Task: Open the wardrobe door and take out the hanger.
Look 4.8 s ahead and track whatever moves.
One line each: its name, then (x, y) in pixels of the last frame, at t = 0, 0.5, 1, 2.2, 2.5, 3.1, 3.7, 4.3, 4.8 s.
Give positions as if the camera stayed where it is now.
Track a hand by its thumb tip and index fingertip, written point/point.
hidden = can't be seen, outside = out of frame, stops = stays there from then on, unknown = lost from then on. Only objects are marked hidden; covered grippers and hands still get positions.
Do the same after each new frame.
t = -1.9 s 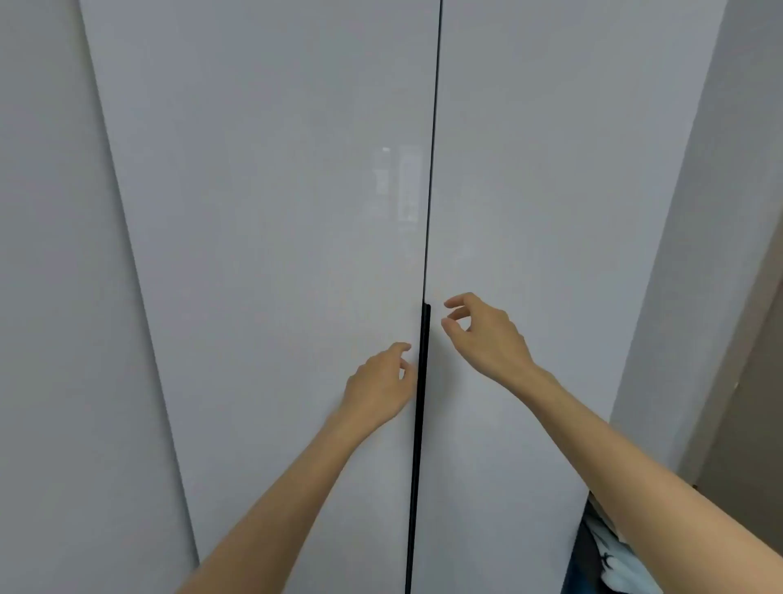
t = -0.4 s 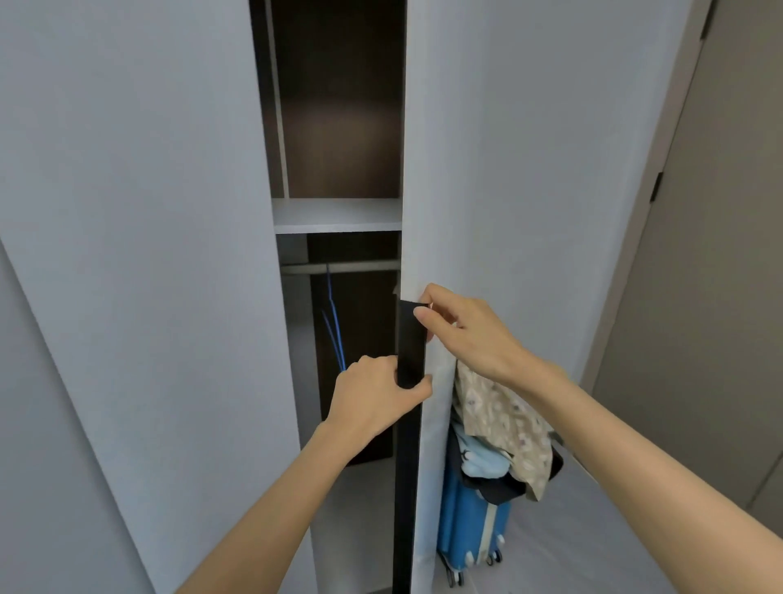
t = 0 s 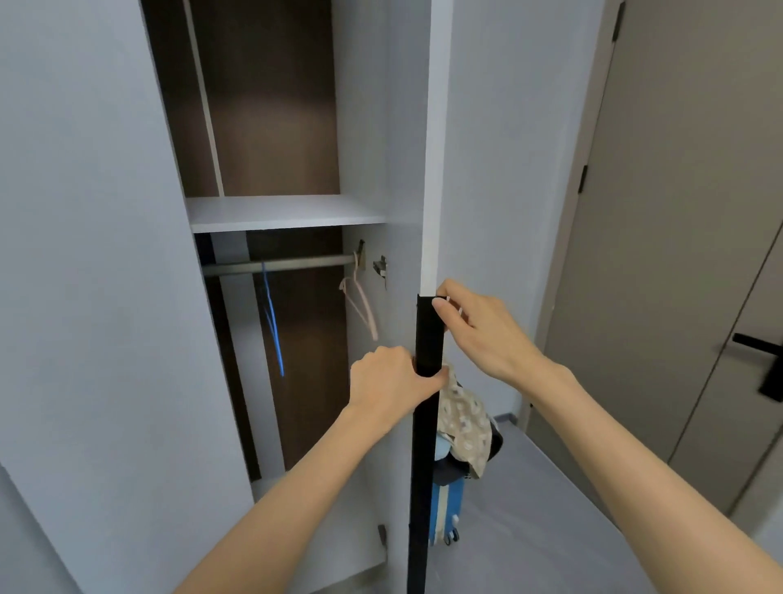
white wardrobe door with black handle: (412, 288) (441, 274) (444, 267) (400, 301) stops
plain white wardrobe door: (98, 294) (98, 294) (98, 294) (98, 294) (8, 197) outside outside outside outside
left hand: (449, 363)/(411, 385) (506, 358)/(469, 386) (462, 353)/(446, 355) (216, 277)/(134, 229) (212, 279)/(129, 232) (125, 332)/(25, 275) outside outside outside
right hand: (437, 299)/(442, 316) (503, 295)/(506, 307) (492, 307)/(483, 299) (179, 205)/(182, 194) (172, 207)/(180, 201) (80, 241)/(50, 219) outside outside outside

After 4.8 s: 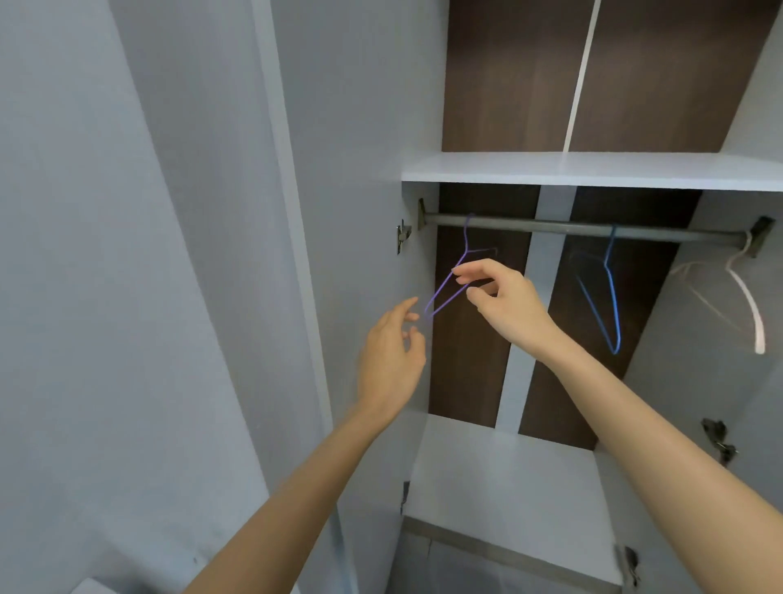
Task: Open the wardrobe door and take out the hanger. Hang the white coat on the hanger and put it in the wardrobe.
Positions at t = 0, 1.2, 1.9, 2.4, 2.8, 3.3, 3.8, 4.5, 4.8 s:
purple hanger: (458, 276) (459, 290) (509, 326) (607, 496) outside hidden hidden hidden hidden
left hand: (411, 325)/(415, 293) (447, 292)/(451, 291) (465, 305)/(456, 285) (563, 444)/(567, 444) outside unknown
right hand: (470, 289)/(452, 269) (464, 258)/(463, 251) (507, 284)/(504, 277) (617, 457)/(620, 458) outside unknown

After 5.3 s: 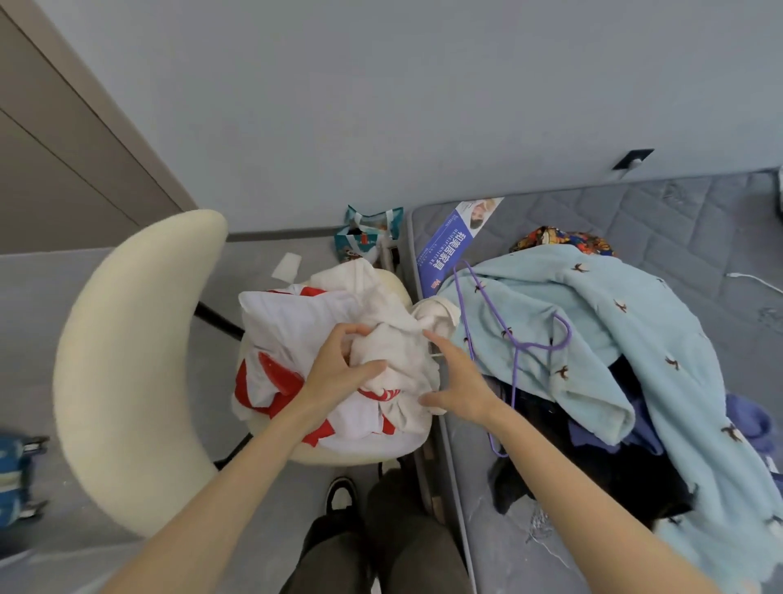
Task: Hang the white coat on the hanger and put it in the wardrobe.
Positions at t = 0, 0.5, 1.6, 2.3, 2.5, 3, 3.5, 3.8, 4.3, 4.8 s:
white hooded coat with red sleeve stripes: (394, 343) (397, 401) (427, 444) (415, 381) (416, 376) (428, 352) (441, 331) (473, 313) (501, 351) (492, 447)
white and red garment: (294, 361) (294, 361) (294, 361) (297, 380) (298, 376) (291, 365) (287, 384) stops
left hand: (386, 358)/(370, 329) (295, 410)/(295, 379) (393, 385)/(401, 364) (351, 385)/(353, 348) (373, 405)/(374, 363) (345, 364)/(333, 320) (375, 383)/(346, 316) (429, 370)/(384, 291) unknown
right hand: (417, 400)/(422, 337) (470, 344)/(462, 342) (478, 479)/(492, 423) (424, 361)/(438, 349) (427, 355)/(430, 350) (483, 312)/(447, 309) (486, 255)/(494, 248) (591, 179)/(567, 185) (721, 297)/(625, 270) (565, 484)/(563, 456)

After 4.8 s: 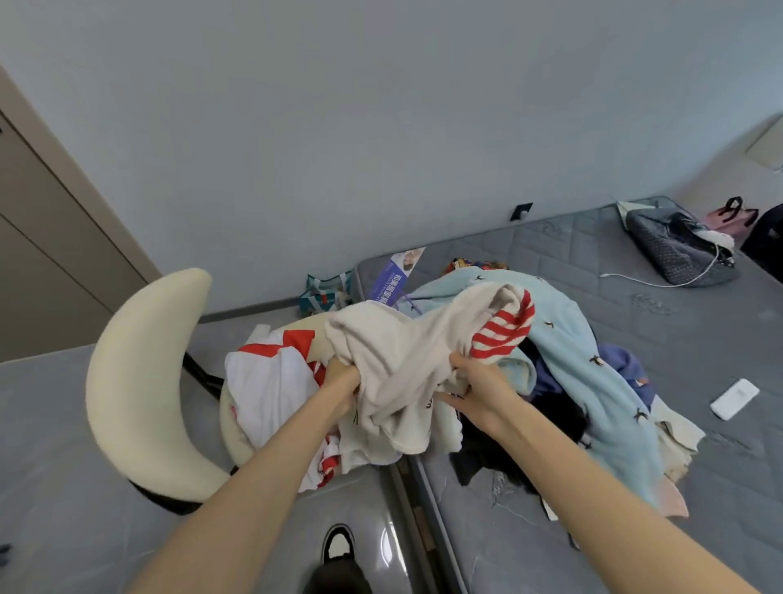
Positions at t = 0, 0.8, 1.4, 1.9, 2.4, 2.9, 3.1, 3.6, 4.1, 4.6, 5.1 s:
white hooded coat with red sleeve stripes: (410, 365) (361, 332) (353, 333) (352, 314) (402, 288) (429, 288) (460, 242) (396, 293) (310, 430) outside hidden
left hand: (365, 357)/(369, 358) (386, 347)/(340, 288) (345, 299)/(355, 283) (301, 301)/(298, 283) (402, 330)/(387, 317) (421, 235)/(431, 242) (431, 196)/(443, 199) (357, 254)/(374, 249) (301, 465)/(303, 422) outside unknown
right hand: (445, 359)/(444, 347) (369, 275)/(373, 279) (351, 365)/(361, 306) (362, 279)/(377, 258) (413, 236)/(442, 236) (474, 245)/(490, 221) (496, 215)/(513, 196) (438, 241)/(451, 226) (351, 310)/(353, 304) outside unknown

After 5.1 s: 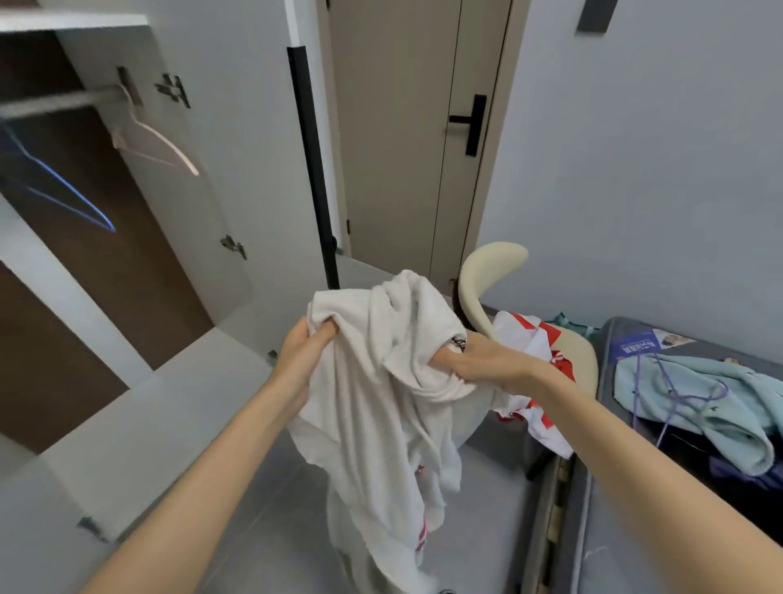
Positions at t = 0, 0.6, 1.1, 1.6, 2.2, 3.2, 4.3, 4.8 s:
white hooded coat with red sleeve stripes: (385, 410) (367, 401) (395, 381) (378, 365) (361, 363) (378, 383) (400, 362) (373, 398)
left hand: (338, 318)/(343, 308) (288, 353)/(251, 312) (329, 266)/(342, 257) (364, 213)/(380, 222) (269, 282)/(279, 262) (398, 195)/(404, 215) (360, 333)/(360, 352) (402, 256)/(410, 263)
right hand: (419, 354)/(415, 349) (382, 310)/(378, 285) (383, 269)/(373, 274) (424, 299)/(428, 310) (385, 208)/(370, 234) (400, 319)/(396, 314) (434, 172)/(423, 182) (407, 294)/(400, 291)

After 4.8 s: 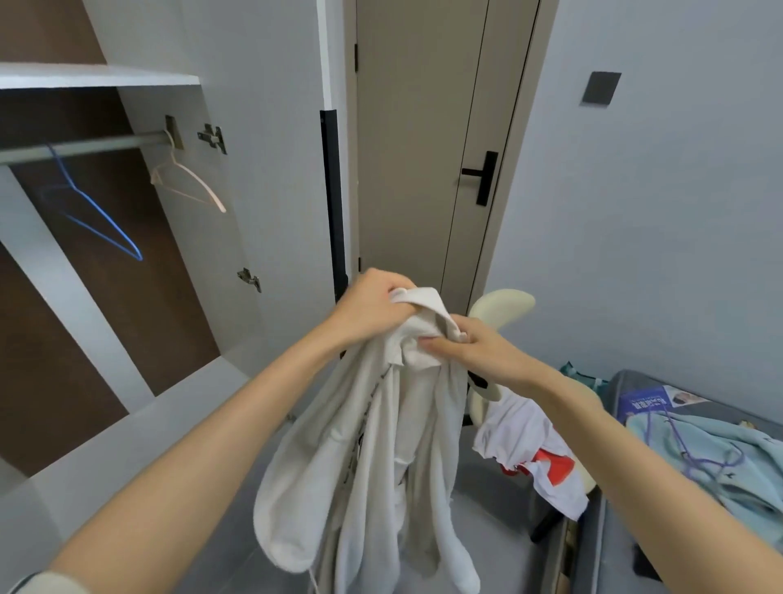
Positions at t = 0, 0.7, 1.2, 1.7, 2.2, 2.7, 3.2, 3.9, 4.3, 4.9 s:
white hooded coat with red sleeve stripes: (379, 441) (428, 429) (444, 442) (414, 459) (374, 445) (453, 445) (492, 436) (418, 461) (465, 450) (609, 363)
left hand: (414, 302)/(422, 310) (421, 393)/(427, 393) (376, 376)/(363, 359) (370, 351)/(381, 357) (389, 376)/(372, 379) (407, 409)/(411, 425) (442, 407)/(451, 418) (356, 325)/(345, 340) (428, 328)/(426, 334) (568, 269)/(571, 274)
right hand: (418, 339)/(411, 336) (453, 242)/(443, 261) (546, 274)/(513, 292) (495, 369)/(513, 368) (475, 323)/(465, 326) (467, 286)/(450, 288) (540, 290)/(524, 291) (561, 382)/(551, 367) (630, 408)/(632, 394) (710, 330)/(706, 317)

